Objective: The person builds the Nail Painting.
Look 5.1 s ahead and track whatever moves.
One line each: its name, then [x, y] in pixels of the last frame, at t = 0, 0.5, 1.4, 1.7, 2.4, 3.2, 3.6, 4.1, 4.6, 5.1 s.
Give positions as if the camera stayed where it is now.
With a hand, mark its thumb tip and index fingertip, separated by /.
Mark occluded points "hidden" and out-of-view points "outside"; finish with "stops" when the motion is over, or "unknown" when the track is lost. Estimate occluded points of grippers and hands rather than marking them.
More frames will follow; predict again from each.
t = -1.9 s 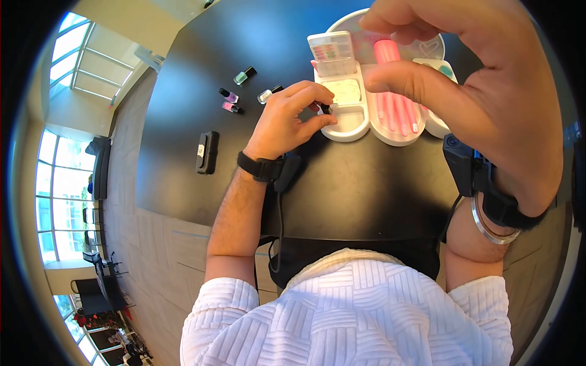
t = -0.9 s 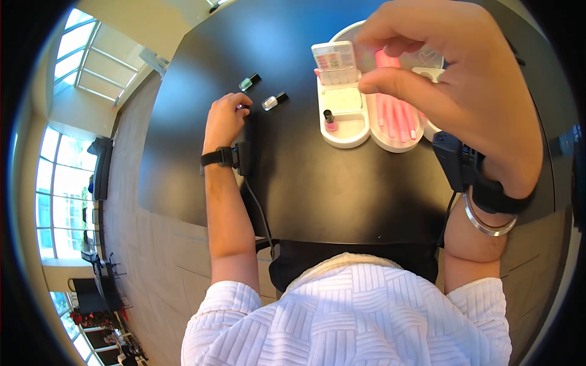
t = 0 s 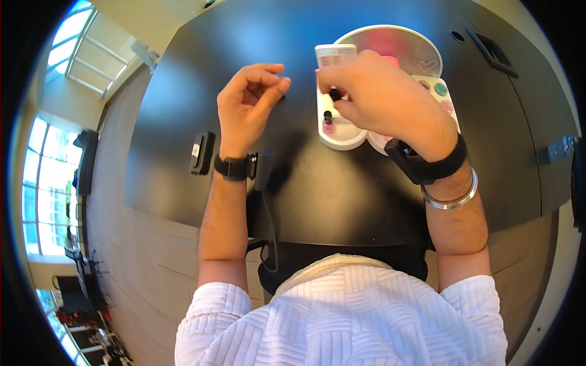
pink nail polish bottle: [335, 95] [334, 122] stops
purple nail polish bottle: hidden hidden [226, 98] [240, 82] [330, 104] [345, 118] stops
left hand: [283, 84]/[274, 73] [231, 78]/[227, 74] [226, 90]/[222, 84] [236, 81]/[234, 72] [300, 101]/[295, 91] [315, 117]/[311, 103] [305, 106]/[303, 98] [262, 81]/[260, 80] [239, 84]/[238, 80] [242, 92]/[242, 77]
right hand: [340, 97]/[331, 86] [347, 117]/[343, 107] [339, 106]/[336, 83] [319, 93]/[312, 69] [337, 103]/[326, 89] [354, 115]/[353, 102] [352, 120]/[350, 105] [355, 116]/[353, 105] [356, 112]/[352, 90] [352, 107]/[351, 85]

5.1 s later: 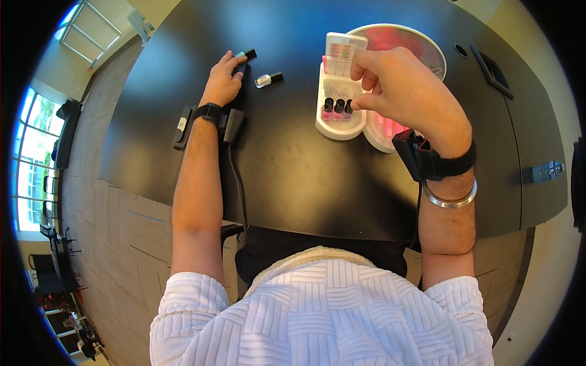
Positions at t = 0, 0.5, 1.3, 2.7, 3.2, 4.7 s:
green nail polish bottle: [244, 57] [247, 52] [316, 78] [364, 100] [359, 107] hidden
clear nail polish bottle: [268, 80] [268, 80] [268, 80] [268, 80] [268, 80] [318, 101]
left hand: [239, 69]/[241, 53] [244, 60]/[239, 55] [310, 92]/[295, 78] [303, 78]/[297, 71] [289, 67]/[285, 63] [306, 100]/[307, 85]
right hand: [359, 97]/[361, 75] [353, 84]/[356, 64] [339, 83]/[338, 70] [372, 96]/[379, 87] [363, 103]/[370, 96] [328, 101]/[325, 85]

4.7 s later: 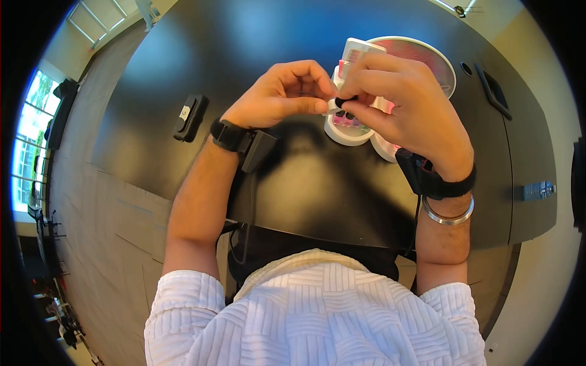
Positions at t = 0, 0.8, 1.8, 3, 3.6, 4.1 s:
clear nail polish bottle: [335, 105] [359, 119] hidden [348, 126] stops
left hand: [325, 103]/[327, 88] [315, 79]/[315, 71] [314, 79]/[314, 74] [321, 107]/[316, 104] [319, 101]/[312, 101] [319, 101]/[312, 101]
right hand: [351, 108]/[351, 91] [354, 119]/[356, 116] [342, 146]/[364, 135] [386, 236]/[404, 238] [388, 224]/[404, 233] [387, 225]/[404, 234]

